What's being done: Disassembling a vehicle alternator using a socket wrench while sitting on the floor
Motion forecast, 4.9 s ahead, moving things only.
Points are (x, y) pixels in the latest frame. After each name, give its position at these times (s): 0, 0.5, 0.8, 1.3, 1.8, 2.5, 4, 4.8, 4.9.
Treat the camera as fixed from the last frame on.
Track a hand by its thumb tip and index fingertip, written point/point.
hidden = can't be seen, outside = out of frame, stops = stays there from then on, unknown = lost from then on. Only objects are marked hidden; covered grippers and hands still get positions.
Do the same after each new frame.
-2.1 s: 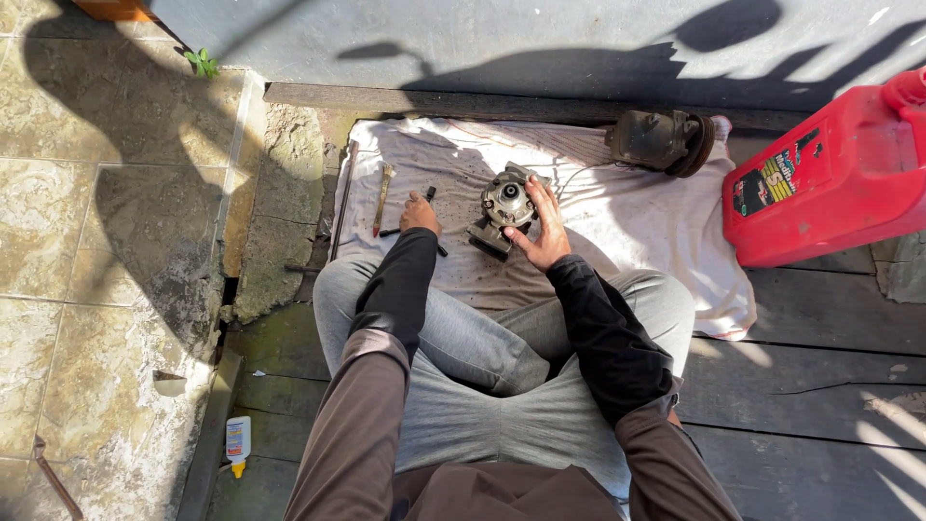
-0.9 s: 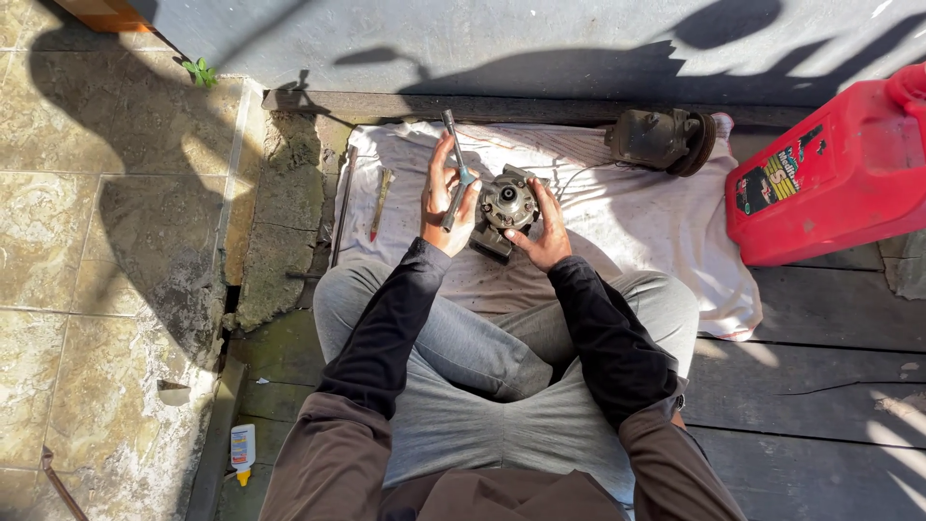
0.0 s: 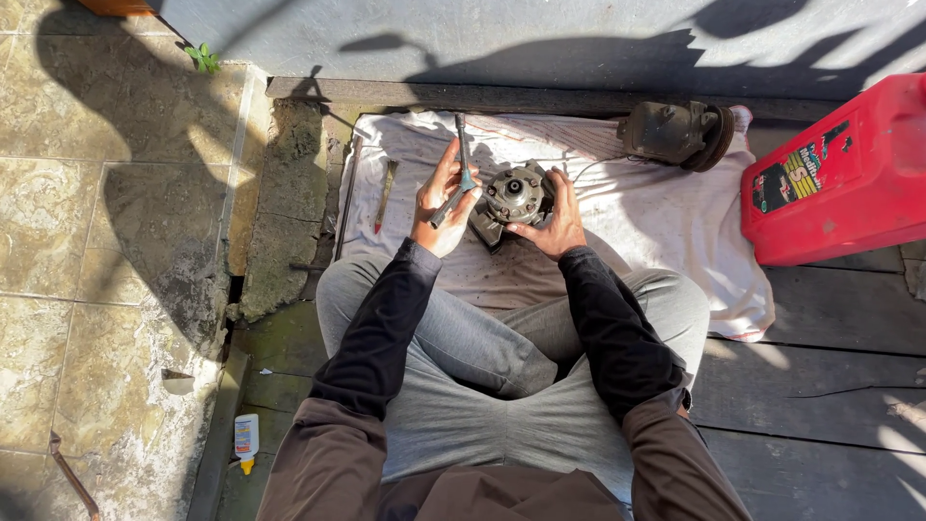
Y-shaped socket wrench: (464, 179) (469, 182) (468, 179) (493, 177) (474, 169) (485, 177) (504, 163) (514, 180) (495, 166)
left hand: (478, 189)/(455, 140) (483, 189)/(461, 138) (481, 187)/(459, 137) (504, 187)/(490, 134) (484, 176)/(463, 125) (492, 183)/(485, 129) (485, 189)/(519, 177) (490, 172)/(510, 176) (488, 167)/(506, 180)
right hand: (505, 226)/(547, 168) (528, 210)/(524, 182) (533, 194)/(522, 166) (546, 193)/(536, 164) (542, 198)/(542, 168) (538, 203)/(549, 172) stops

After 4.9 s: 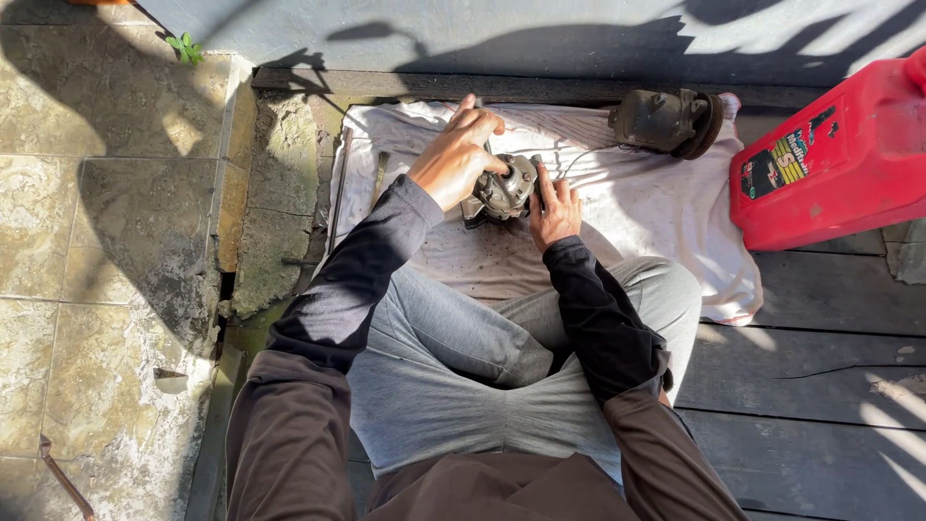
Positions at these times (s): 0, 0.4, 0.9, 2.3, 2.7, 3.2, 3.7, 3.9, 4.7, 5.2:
Y-shaped socket wrench: (488, 151) (496, 149) (500, 172) (496, 137) (498, 152) (476, 141) (494, 144) (497, 166) (499, 143) (480, 125)
left hand: (481, 152)/(500, 164) (494, 172)/(480, 189) (477, 152)/(495, 159) (482, 158)/(499, 165) (475, 163)/(493, 137) (484, 150)/(491, 154) (467, 169)/(479, 159) (464, 158)/(485, 156) (468, 166)/(482, 143) (472, 162)/(492, 158)

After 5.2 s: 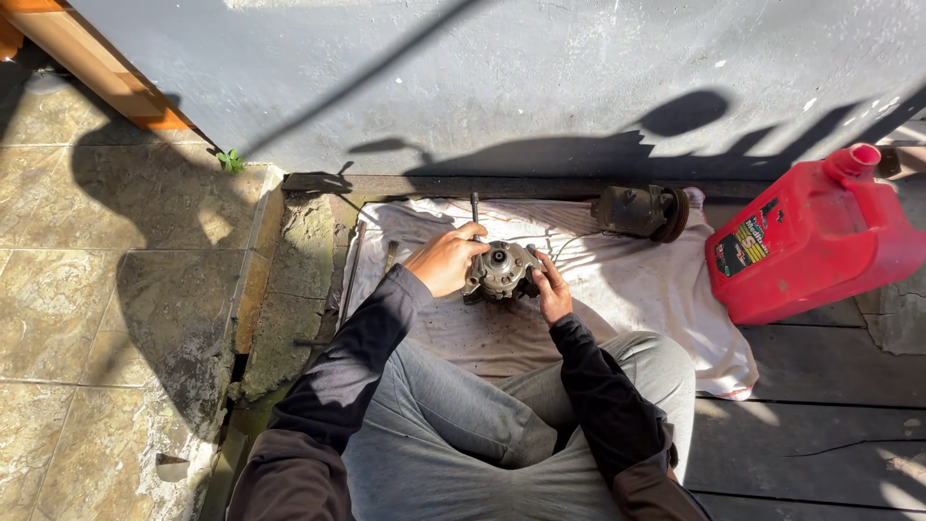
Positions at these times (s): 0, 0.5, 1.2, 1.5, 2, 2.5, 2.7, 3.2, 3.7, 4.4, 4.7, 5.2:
Y-shaped socket wrench: (476, 227) (484, 250) (485, 236) (484, 241) (487, 262) (478, 247) (475, 259) (484, 234) (480, 265) (486, 256) (487, 265) (486, 243)
left hand: (470, 258)/(488, 254) (473, 261)/(487, 261) (471, 255)/(487, 261) (477, 269)/(478, 268) (473, 250)/(482, 253) (477, 266)/(480, 258) (459, 250)/(488, 224) (477, 256)/(484, 260) (471, 247)/(476, 255) (468, 259)/(484, 246) (476, 249)/(490, 258) (474, 264)/(476, 265)

